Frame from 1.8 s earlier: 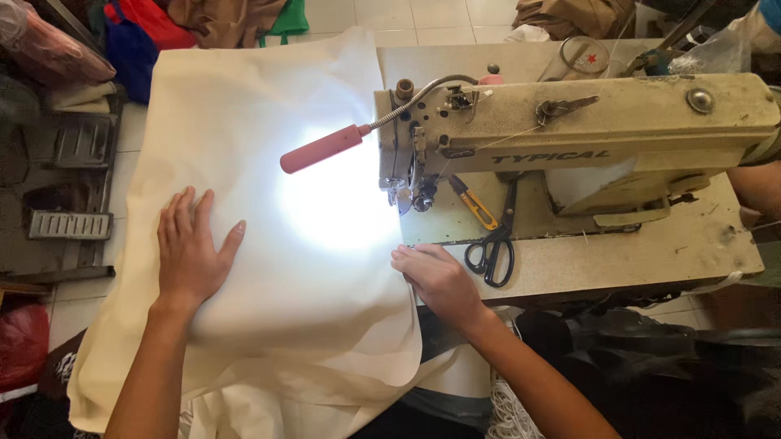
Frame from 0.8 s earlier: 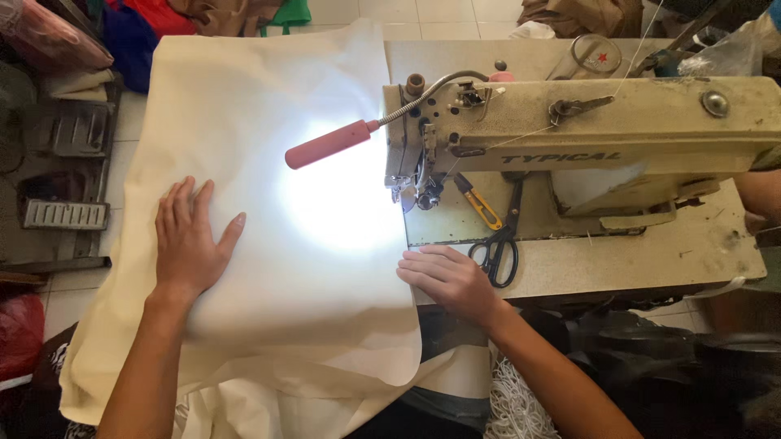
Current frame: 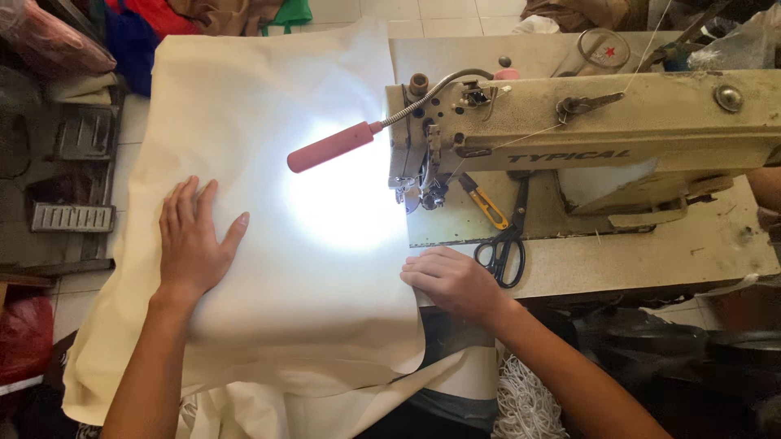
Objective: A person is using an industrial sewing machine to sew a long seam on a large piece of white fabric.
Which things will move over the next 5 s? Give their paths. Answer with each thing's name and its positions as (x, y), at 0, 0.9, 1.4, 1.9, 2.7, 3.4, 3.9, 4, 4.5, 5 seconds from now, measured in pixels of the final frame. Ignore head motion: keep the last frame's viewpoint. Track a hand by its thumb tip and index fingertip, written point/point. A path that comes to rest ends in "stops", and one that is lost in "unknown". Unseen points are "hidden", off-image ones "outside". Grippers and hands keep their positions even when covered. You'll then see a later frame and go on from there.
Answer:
large white fabric: (269, 213) (267, 183) (255, 185) (247, 213) (246, 212) (258, 207) (265, 194) (267, 192) (265, 183) (264, 174)
left hand: (243, 219)/(214, 187) (244, 168)/(215, 140) (403, 356)/(388, 319) (389, 369)/(364, 386) (381, 353)/(366, 365) (232, 259)/(198, 224) (229, 244)/(203, 210) (230, 244)/(204, 211) (226, 212)/(201, 179) (231, 187)/(212, 161)
right hand: (404, 278)/(405, 280) (398, 231)/(398, 229) (396, 307)/(394, 305) (383, 328)/(386, 324) (384, 330)/(379, 318) (415, 301)/(398, 301) (411, 297)/(400, 294) (408, 299)/(401, 292) (407, 252)/(400, 251) (395, 253)/(395, 251)

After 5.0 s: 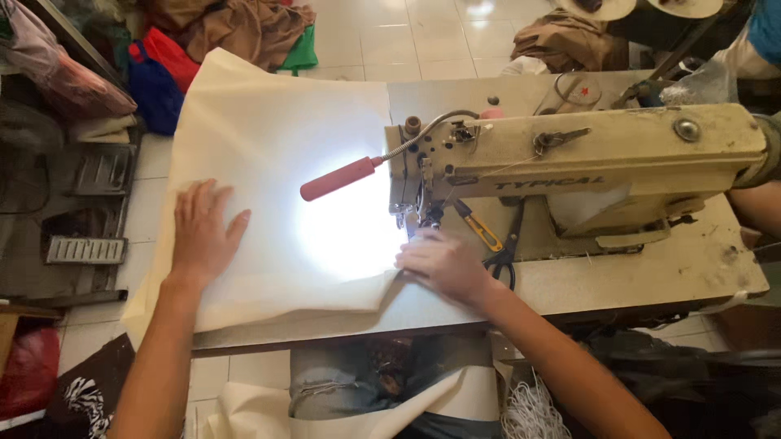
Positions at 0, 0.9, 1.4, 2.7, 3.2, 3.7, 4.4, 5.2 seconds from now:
large white fabric: (278, 201) (276, 200) (278, 202) (279, 200) (279, 199) (276, 199) (277, 184) (274, 181)
left hand: (248, 214)/(230, 190) (389, 299)/(394, 294) (341, 259)/(339, 232) (399, 293)/(390, 280) (406, 319)/(395, 297) (396, 316)/(396, 289) (387, 283)/(390, 262) (388, 268)/(393, 249)
right hand: (398, 272)/(398, 270) (408, 296)/(401, 291) (407, 301)/(399, 297) (403, 305)/(405, 300) (404, 308)/(408, 303) (403, 307)/(409, 303) (399, 276)/(400, 269) (403, 257)/(402, 250)

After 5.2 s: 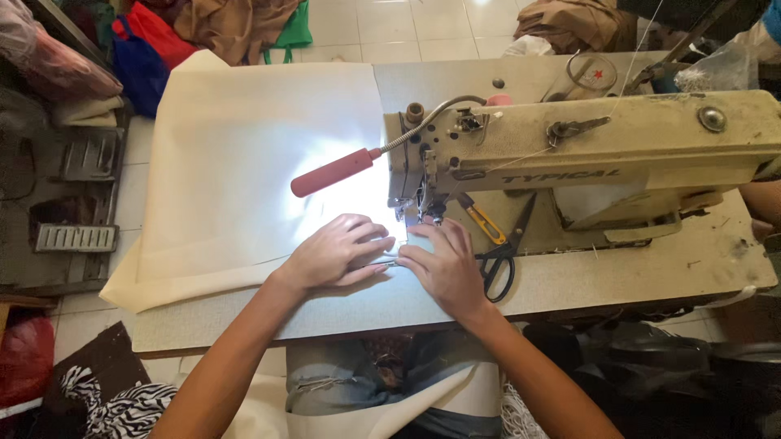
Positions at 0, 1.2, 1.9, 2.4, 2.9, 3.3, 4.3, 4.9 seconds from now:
left hand: (385, 270)/(390, 249) (385, 258)/(387, 234) (383, 259)/(384, 234) (383, 258)/(384, 233) (383, 252)/(383, 230) (383, 249)/(383, 227) (388, 226)/(386, 223) (384, 222)/(378, 222)

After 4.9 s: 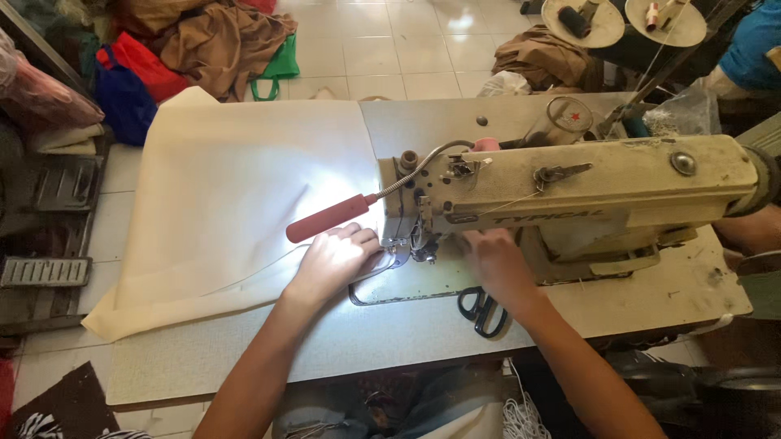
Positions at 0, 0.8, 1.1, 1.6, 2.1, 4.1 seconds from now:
large white fabric: (250, 210) (241, 206) (237, 208) (242, 210) (234, 213) (232, 350)
left hand: (374, 255)/(368, 255) (374, 249)/(369, 249) (373, 248)/(369, 250) (374, 248)/(369, 249) (339, 254)/(339, 239) (14, 396)/(27, 384)
right hand: (468, 255)/(468, 243) (443, 251)/(451, 264) (443, 252)/(449, 265) (436, 250)/(445, 262) (453, 252)/(455, 256) (362, 415)/(365, 408)

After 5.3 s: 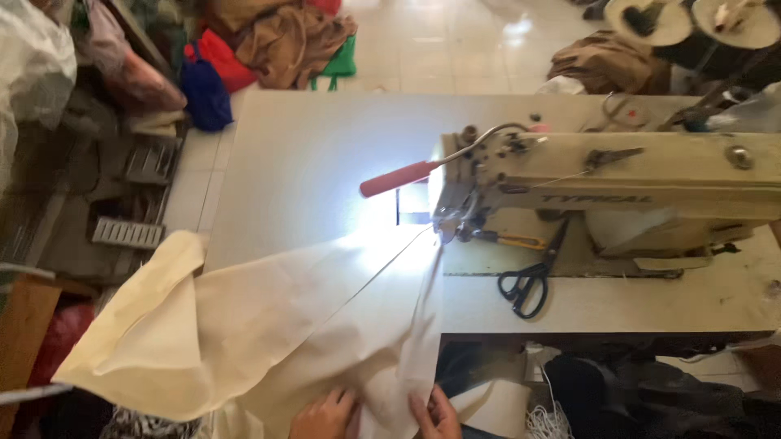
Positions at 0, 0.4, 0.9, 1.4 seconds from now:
large white fabric: (311, 329) (308, 324) (310, 323) (340, 311)
left hand: (361, 407)/(351, 398) (365, 388)/(355, 377) (406, 427)/(399, 430) (436, 239)/(423, 213)
right hand: (412, 397)/(413, 380) (420, 372)/(422, 360) (430, 404)/(428, 374) (431, 387)/(425, 398)

